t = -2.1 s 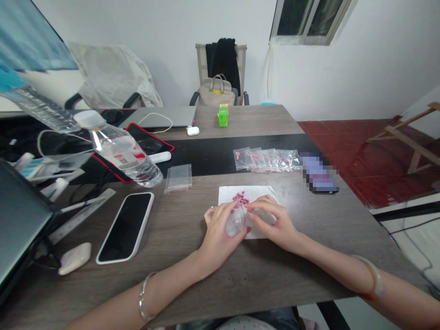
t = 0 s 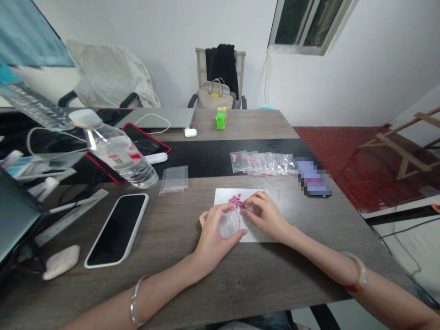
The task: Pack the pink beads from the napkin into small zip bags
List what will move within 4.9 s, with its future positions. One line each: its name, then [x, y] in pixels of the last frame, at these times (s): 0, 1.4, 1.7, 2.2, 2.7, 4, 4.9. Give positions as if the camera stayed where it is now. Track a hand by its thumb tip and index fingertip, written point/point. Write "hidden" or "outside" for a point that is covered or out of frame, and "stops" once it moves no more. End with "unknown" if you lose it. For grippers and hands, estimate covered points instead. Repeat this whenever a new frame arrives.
left hand: [242, 229]/[234, 210] [241, 230]/[235, 210] [241, 231]/[235, 211] [241, 229]/[234, 210] [239, 231]/[236, 211] [234, 220]/[226, 204] [240, 227]/[232, 207]
right hand: [243, 210]/[243, 208] [245, 208]/[240, 205] [245, 208]/[243, 207] [242, 213]/[239, 209] [242, 222]/[236, 220] [242, 220]/[238, 223] [243, 209]/[240, 207]

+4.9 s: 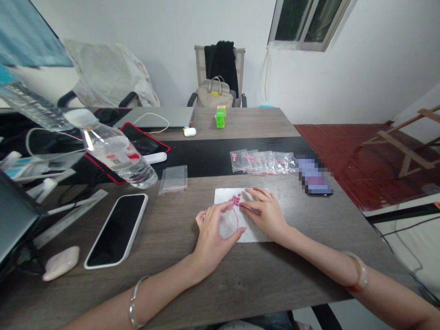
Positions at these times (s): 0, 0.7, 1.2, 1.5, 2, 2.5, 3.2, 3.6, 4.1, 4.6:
small clear zip bag: [228, 225] [228, 226] [230, 229] [232, 230] [234, 233] [234, 236] [235, 244] [237, 244] [236, 244] [235, 238]
left hand: [240, 227]/[232, 207] [236, 228]/[231, 208] [231, 217]/[222, 201] [226, 209]/[223, 205] [226, 215]/[219, 206] [232, 215]/[233, 222] [238, 219]/[238, 224] [238, 220]/[242, 227] [236, 219]/[239, 228] [231, 217]/[234, 230]
right hand: [243, 208]/[240, 207] [236, 236]/[234, 227] [245, 216]/[242, 219] [248, 212]/[242, 205] [244, 216]/[239, 215] [242, 219]/[243, 227] [241, 224]/[242, 231] [239, 224]/[250, 234] [238, 226]/[247, 236] [241, 225]/[258, 238]

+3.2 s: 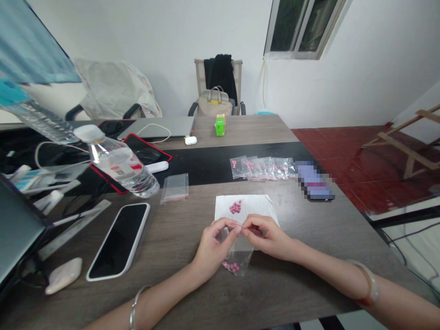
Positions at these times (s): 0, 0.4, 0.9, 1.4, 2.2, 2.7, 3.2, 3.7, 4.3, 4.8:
small clear zip bag: [237, 252] [239, 252] [238, 252] [237, 246] [232, 178] [233, 167] stops
small clear zip bag: [175, 188] [175, 188] [175, 188] [175, 188] [175, 188] [175, 188] [174, 187] [173, 187] [196, 206] [226, 223]
white paper napkin: [246, 221] [246, 221] [246, 221] [246, 221] [246, 221] [246, 221] [246, 221] [247, 224] [243, 213] [243, 210]
left hand: [240, 227]/[239, 232] [239, 228]/[243, 235] [237, 227]/[240, 236] [232, 224]/[236, 238] [226, 167]/[229, 164] [219, 178]/[230, 175] [199, 186]/[202, 173] [177, 196]/[176, 203] [214, 200]/[209, 212] [229, 209]/[224, 224]
right hand: [242, 232]/[244, 239] [240, 232]/[251, 242] [239, 234]/[249, 244] [242, 233]/[260, 246] [238, 163]/[233, 166] [241, 176]/[238, 179] [247, 180]/[239, 174] [246, 212]/[243, 204] [238, 205]/[237, 207] [227, 216]/[233, 230]

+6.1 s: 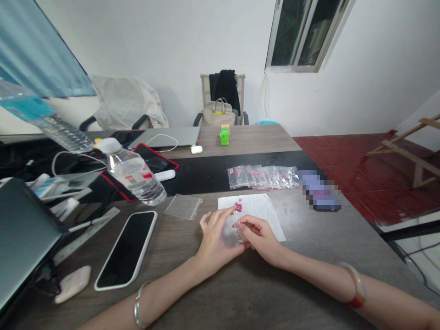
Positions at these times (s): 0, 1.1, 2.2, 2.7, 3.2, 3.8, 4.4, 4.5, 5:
small clear zip bag: [232, 232] [232, 231] [228, 224] stops
left hand: [241, 241]/[237, 210] [237, 237]/[237, 211] [240, 228]/[233, 209] [238, 225]/[230, 207] [237, 224]/[229, 207] [238, 227]/[231, 208] stops
right hand: [237, 225]/[236, 231] [234, 232]/[232, 220] [246, 200]/[242, 201] [241, 209]/[238, 207] [238, 218]/[236, 214] [240, 212]/[237, 208] [241, 210]/[240, 211] [242, 209]/[240, 210] [246, 204]/[240, 199]

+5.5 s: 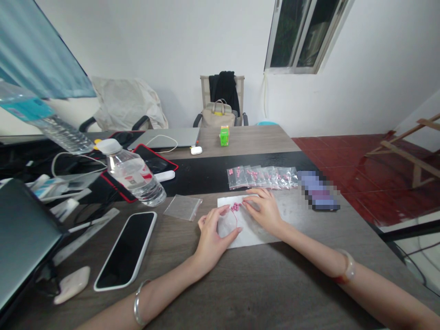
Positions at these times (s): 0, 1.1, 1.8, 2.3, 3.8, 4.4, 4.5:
right hand: [245, 202]/[242, 202] [240, 210]/[238, 210] [242, 207]/[238, 200] [242, 206]/[239, 205] [238, 219]/[235, 219] [235, 226]/[237, 233] [237, 220]/[239, 228]

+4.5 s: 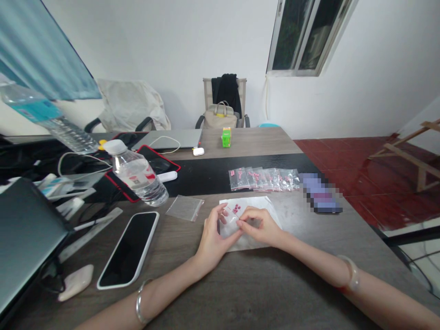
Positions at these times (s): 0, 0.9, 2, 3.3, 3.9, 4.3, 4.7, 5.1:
small clear zip bag: [230, 225] [237, 231] [239, 242] [237, 242] [238, 250] [239, 254] [237, 251] [236, 242]
left hand: [239, 228]/[228, 206] [229, 216]/[229, 227] [237, 223]/[239, 230] [237, 221]/[236, 233] [238, 223]/[236, 233] [239, 226]/[239, 234] [237, 226]/[237, 234] [234, 223]/[236, 229]
right hand: [238, 221]/[241, 228] [244, 211]/[242, 210] [239, 226]/[244, 234] [240, 224]/[254, 236] [237, 230]/[251, 238] [236, 233]/[253, 240] [236, 230]/[255, 239] [239, 230]/[262, 237]

